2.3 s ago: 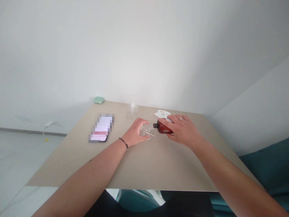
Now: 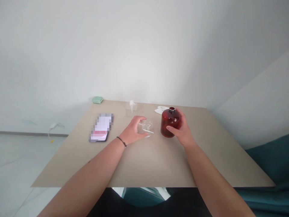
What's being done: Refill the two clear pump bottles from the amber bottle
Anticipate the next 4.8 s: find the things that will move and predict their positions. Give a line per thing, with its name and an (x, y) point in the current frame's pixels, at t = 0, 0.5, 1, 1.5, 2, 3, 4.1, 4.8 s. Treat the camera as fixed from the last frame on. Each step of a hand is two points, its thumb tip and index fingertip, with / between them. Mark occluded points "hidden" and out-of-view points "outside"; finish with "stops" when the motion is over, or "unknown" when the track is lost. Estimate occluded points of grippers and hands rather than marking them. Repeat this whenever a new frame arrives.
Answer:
amber bottle: (171, 123) (171, 124) (171, 124) (161, 125) (161, 125) (162, 123) stops
right hand: (166, 126)/(175, 108) (167, 127)/(178, 110) (164, 129)/(174, 112) (163, 131)/(160, 118) (163, 129)/(160, 117) (166, 126)/(158, 117) (168, 124)/(157, 117) (168, 123)/(157, 117)

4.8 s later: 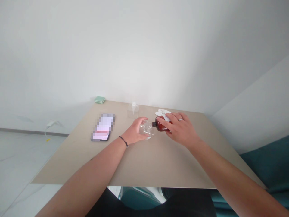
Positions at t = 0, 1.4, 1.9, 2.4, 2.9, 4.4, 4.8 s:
amber bottle: (163, 124) (169, 121) (157, 113) (154, 113) stops
clear square bottle: (147, 128) (145, 127) (147, 131) (147, 132) (147, 132) (150, 137) (151, 137)
small crumpled white tissue: (180, 117) (180, 117) (180, 117) (180, 117) (180, 117) (159, 131) (158, 128)
left hand: (148, 136)/(147, 119) (147, 132)/(143, 115) (148, 138)/(147, 120) (147, 138)/(149, 123) (146, 138)/(148, 124) (151, 143)/(150, 127) (153, 142)/(151, 128)
right hand: (168, 126)/(158, 119) (163, 124)/(173, 109) (153, 115)/(163, 102) (148, 117)/(158, 104) (174, 114)/(175, 109) (161, 131)/(155, 130) (161, 132)/(156, 132)

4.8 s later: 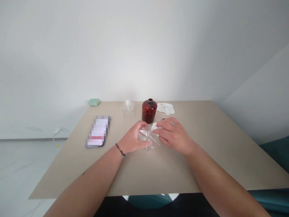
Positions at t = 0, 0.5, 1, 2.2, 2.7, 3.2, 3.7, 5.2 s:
clear square bottle: (149, 137) (147, 131) (148, 136) (149, 133) (149, 132) (150, 132) (150, 132) (151, 133)
white pump head: (167, 109) (167, 109) (167, 109) (167, 109) (167, 109) (167, 110) (176, 111) (156, 123)
small crumpled white tissue: (155, 127) (157, 124) (160, 129) (179, 117) (176, 115) hidden hidden (181, 118)
left hand: (152, 143)/(148, 127) (150, 135)/(144, 122) (147, 139)/(148, 123) (148, 141)/(147, 123) (149, 140)/(145, 125) (149, 139)/(145, 124) (150, 140)/(146, 124) (153, 138)/(148, 123)
right hand: (159, 131)/(154, 132) (160, 128)/(153, 127) (164, 133)/(155, 133) (177, 118)/(176, 114) (176, 115)/(172, 111) (170, 116)/(164, 113) (173, 114)/(174, 109) (157, 125)/(151, 120)

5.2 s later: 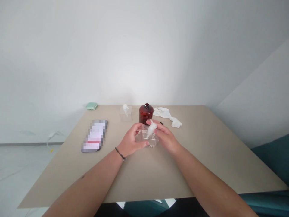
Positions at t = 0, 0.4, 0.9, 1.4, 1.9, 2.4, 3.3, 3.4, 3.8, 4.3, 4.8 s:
white pump head: (152, 128) (149, 126) (147, 129) stops
right hand: (152, 129)/(147, 124) (148, 127)/(145, 122) (146, 130)/(144, 127) (145, 134)/(144, 127) stops

